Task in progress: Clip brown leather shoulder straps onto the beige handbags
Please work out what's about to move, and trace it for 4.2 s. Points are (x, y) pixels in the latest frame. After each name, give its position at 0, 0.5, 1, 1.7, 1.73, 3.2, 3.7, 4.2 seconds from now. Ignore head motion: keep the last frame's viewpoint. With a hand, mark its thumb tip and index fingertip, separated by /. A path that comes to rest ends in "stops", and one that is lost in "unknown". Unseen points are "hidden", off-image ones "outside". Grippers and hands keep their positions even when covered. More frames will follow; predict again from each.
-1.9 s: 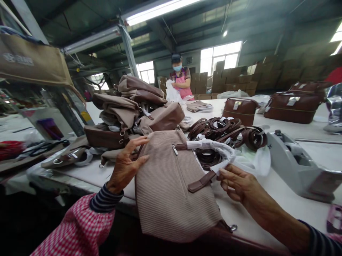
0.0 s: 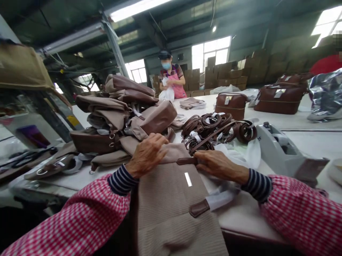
beige handbag with white-wrapped handles: (174, 203) (170, 210) (172, 219) (173, 212) (173, 212) (182, 197) (181, 201) (186, 200)
left hand: (167, 153)/(167, 149) (173, 152)/(172, 157) (195, 144)/(188, 139) (180, 147)/(176, 155) (181, 148)/(176, 156) (184, 140)/(179, 149) (186, 143)/(181, 151) (190, 133)/(185, 142)
right hand: (200, 165)/(198, 163) (207, 147)/(190, 153) unknown

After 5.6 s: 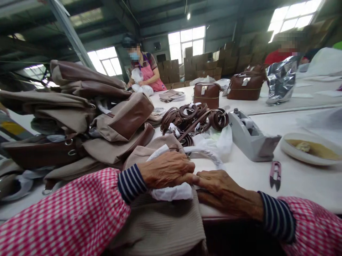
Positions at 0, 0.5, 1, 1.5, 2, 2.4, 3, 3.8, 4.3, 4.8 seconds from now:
beige handbag with white-wrapped handles: (165, 203) (161, 206) (151, 204) (152, 203) (150, 202) (152, 195) (157, 178) (168, 184) (167, 173) (168, 173)
left hand: (199, 178)/(188, 176) (191, 188)/(185, 188) (163, 179)/(150, 185) (165, 177)/(167, 175) (156, 168)/(154, 163) (152, 161)/(154, 161) (149, 161)/(151, 161) (170, 150)/(170, 151) (176, 165)/(187, 166) (175, 170)/(179, 171)
right hand: (194, 194)/(185, 182) (191, 193)/(191, 190) (201, 183)/(197, 186) (167, 158)/(165, 159) (166, 153)/(165, 153) (165, 153)/(165, 155) (162, 155)/(164, 154) (188, 161)/(188, 165) (190, 179)/(191, 180) (179, 179)/(175, 171)

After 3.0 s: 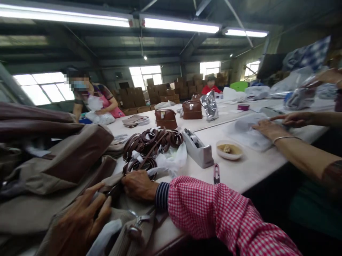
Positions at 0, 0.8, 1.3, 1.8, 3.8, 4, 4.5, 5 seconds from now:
beige handbag with white-wrapped handles: (118, 222) (131, 223) (128, 209) (130, 209) hidden (109, 221) (113, 220) (111, 225)
left hand: (105, 204)/(109, 202) (132, 181)/(131, 181) (139, 196)/(151, 193) (138, 202)/(142, 201) unknown
right hand: (124, 190)/(127, 188) (151, 186)/(152, 190) (154, 206)/(155, 206) (143, 211)/(138, 203) (171, 155)/(173, 155) (171, 154)/(172, 156) (185, 160)/(188, 165) (173, 160)/(173, 154)

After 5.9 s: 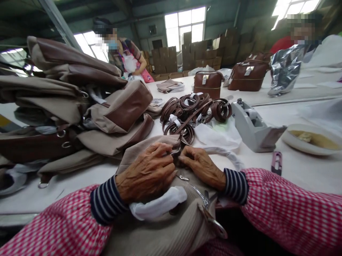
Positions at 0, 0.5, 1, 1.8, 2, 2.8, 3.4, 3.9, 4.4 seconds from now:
beige handbag with white-wrapped handles: (166, 203) (162, 201) (164, 200) (166, 182) (164, 180) (162, 177) stops
left hand: (175, 171)/(170, 175) (171, 172)/(168, 168) (176, 168)/(173, 169) (172, 163)/(175, 170) (170, 163)/(172, 171) (168, 163)/(172, 172) stops
right hand: (179, 157)/(184, 163) (184, 150)/(186, 156) (182, 157)/(184, 162) (225, 129)/(226, 133) (223, 125)/(223, 127) (223, 128)/(225, 131) (222, 120)/(226, 123) (219, 117)/(225, 118) (220, 106)/(231, 110)

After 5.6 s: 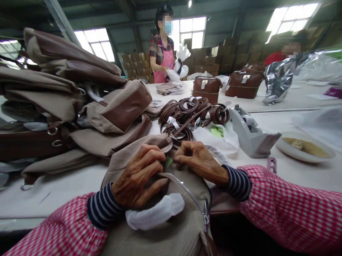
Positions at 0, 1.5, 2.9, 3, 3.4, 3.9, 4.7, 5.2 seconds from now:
beige handbag with white-wrapped handles: (160, 203) (156, 188) (156, 212) (155, 212) (157, 209) stops
right hand: (177, 160)/(181, 160) (179, 166)/(184, 167) (178, 182)/(184, 190) (177, 180)/(184, 188) (172, 159)/(175, 164) (178, 151)/(187, 157) (189, 177)/(211, 181) (186, 175)/(206, 179)

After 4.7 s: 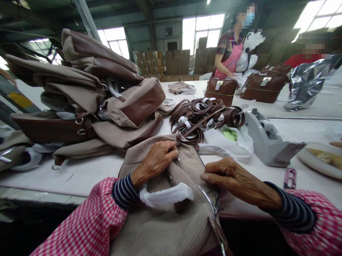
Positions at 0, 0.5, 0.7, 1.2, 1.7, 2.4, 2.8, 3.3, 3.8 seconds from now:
beige handbag with white-wrapped handles: (168, 203) (168, 203) (168, 204) (167, 202) (167, 192) (164, 190) (166, 200) (166, 188) (166, 190)
left hand: (177, 151)/(177, 157) (177, 151)/(177, 157) (177, 152)/(177, 157) (177, 153)/(177, 157) (174, 157)/(177, 159) (170, 158)/(175, 158) (173, 159)/(174, 159) (174, 155)/(174, 158) (175, 155)/(176, 157)
right hand: (201, 176)/(223, 183) (198, 174)/(218, 180) (197, 171)/(216, 177) (184, 164)/(184, 160) (182, 161)/(183, 163) (182, 159)/(183, 162) stops

